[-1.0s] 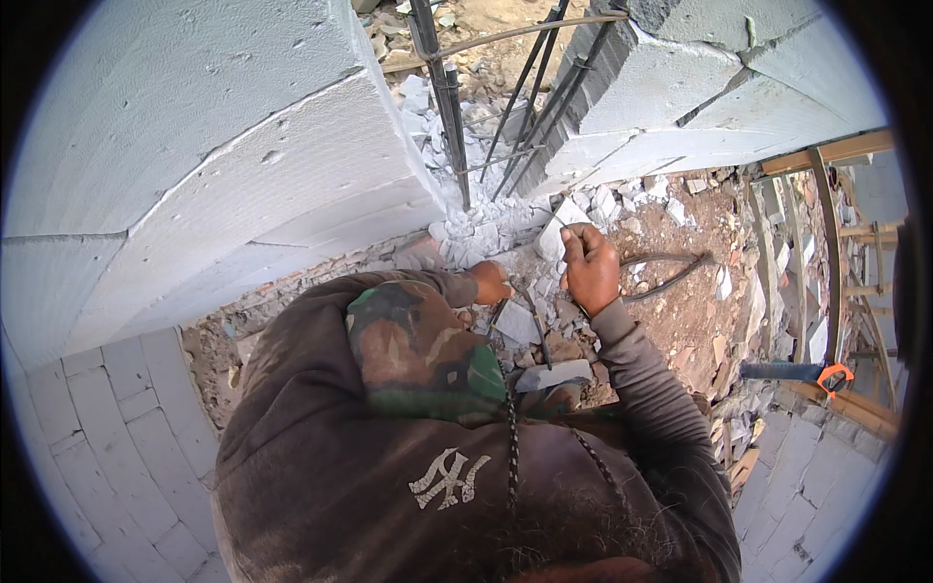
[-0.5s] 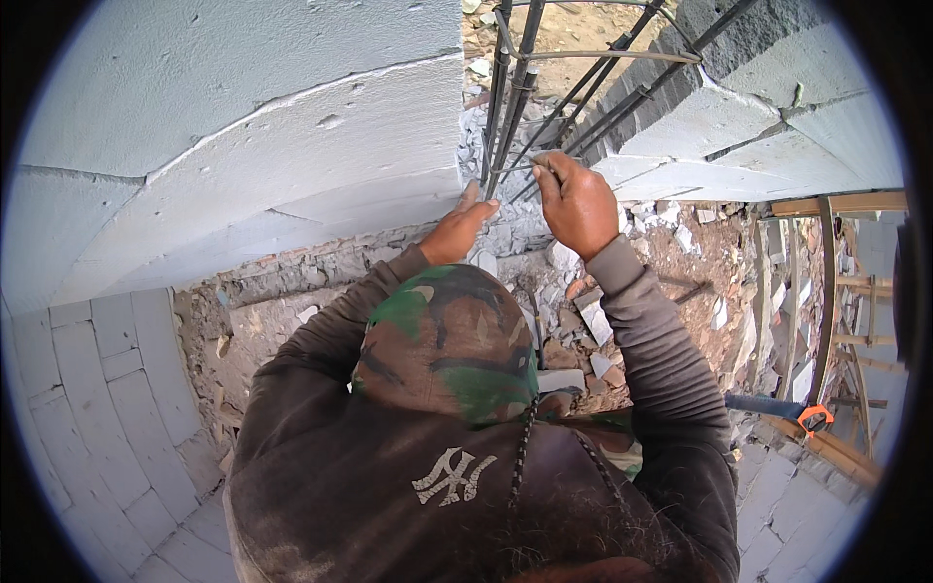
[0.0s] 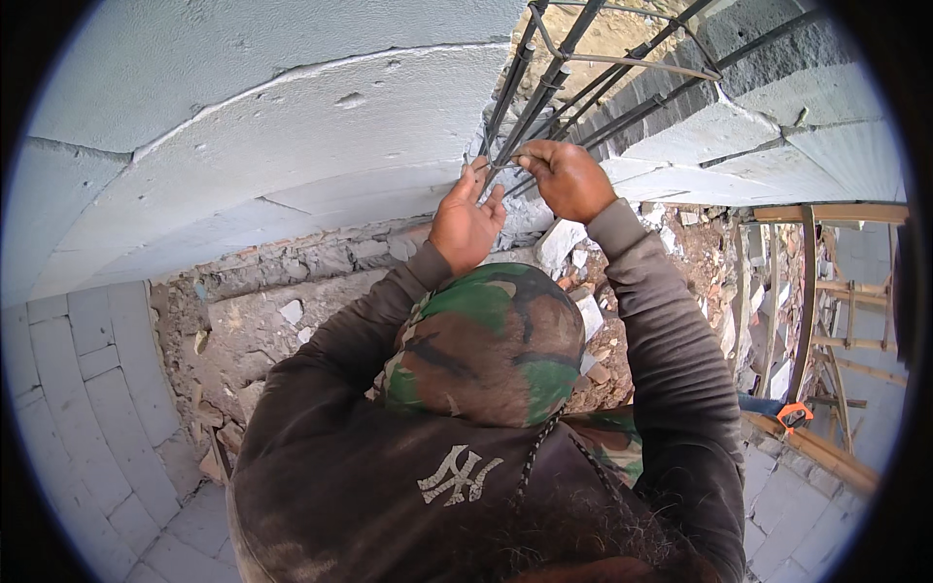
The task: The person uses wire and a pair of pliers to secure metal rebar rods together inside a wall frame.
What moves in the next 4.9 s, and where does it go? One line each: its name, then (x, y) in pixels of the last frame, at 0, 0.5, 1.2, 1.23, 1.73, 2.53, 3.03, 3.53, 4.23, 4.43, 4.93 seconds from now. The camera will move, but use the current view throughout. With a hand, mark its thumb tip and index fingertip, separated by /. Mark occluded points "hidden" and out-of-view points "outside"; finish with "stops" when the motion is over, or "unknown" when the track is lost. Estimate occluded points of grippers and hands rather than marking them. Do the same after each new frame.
thin metal tie wire: (500, 165) (494, 176) (480, 174) (482, 173) (488, 174) (474, 182) hidden hidden hidden hidden hidden
long-handled metal pliers: (551, 309) (551, 309) (551, 309) (551, 309) (551, 309) (551, 309) (551, 309) (588, 277) hidden hidden (620, 300)
left hand: (468, 168)/(483, 160) (474, 171)/(486, 177) (471, 182)/(485, 173) (471, 182)/(484, 173) (478, 187)/(490, 176) (468, 179)/(473, 190) (469, 176)/(479, 190) (477, 175)/(479, 181) (470, 181)/(473, 187) (471, 181)/(475, 188) (475, 190)/(481, 191)
right hand: (524, 160)/(520, 159) (514, 185)/(516, 175) (484, 187)/(491, 194) (485, 186)/(492, 192) (494, 181)/(493, 186) (487, 196)/(473, 188) (515, 329)/(526, 319) (564, 285)/(565, 273) (704, 370)/(689, 311) (658, 380)/(632, 325) (567, 268)/(562, 241)

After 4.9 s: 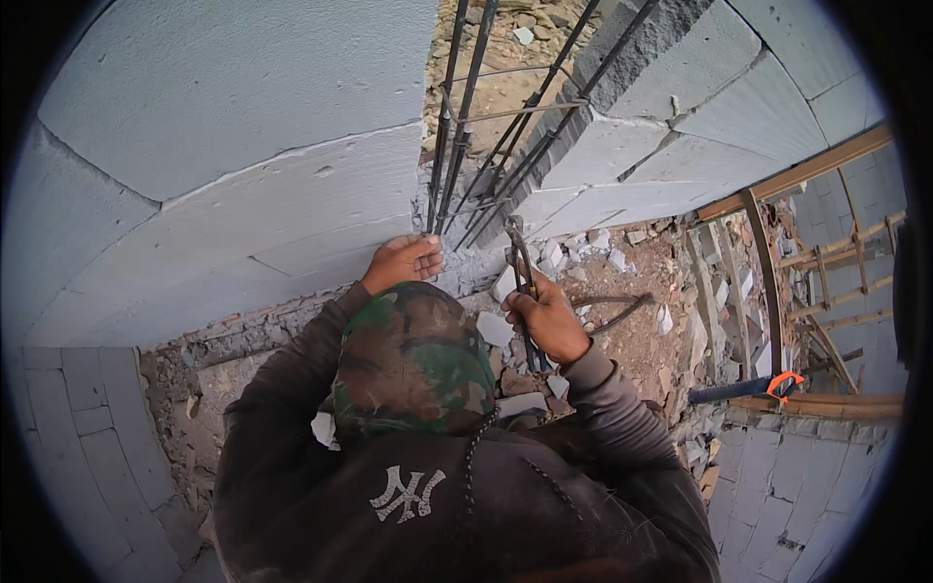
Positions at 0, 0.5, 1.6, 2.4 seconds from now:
long-handled metal pliers: (522, 277) (449, 264) (439, 285) (446, 296)
left hand: (428, 241)/(434, 242) (428, 244)/(434, 245) (453, 227)/(452, 243) (462, 234)/(445, 248)
right hand: (511, 290)/(505, 270) (446, 284)/(451, 256) (437, 274)/(421, 296) (447, 295)/(434, 314)

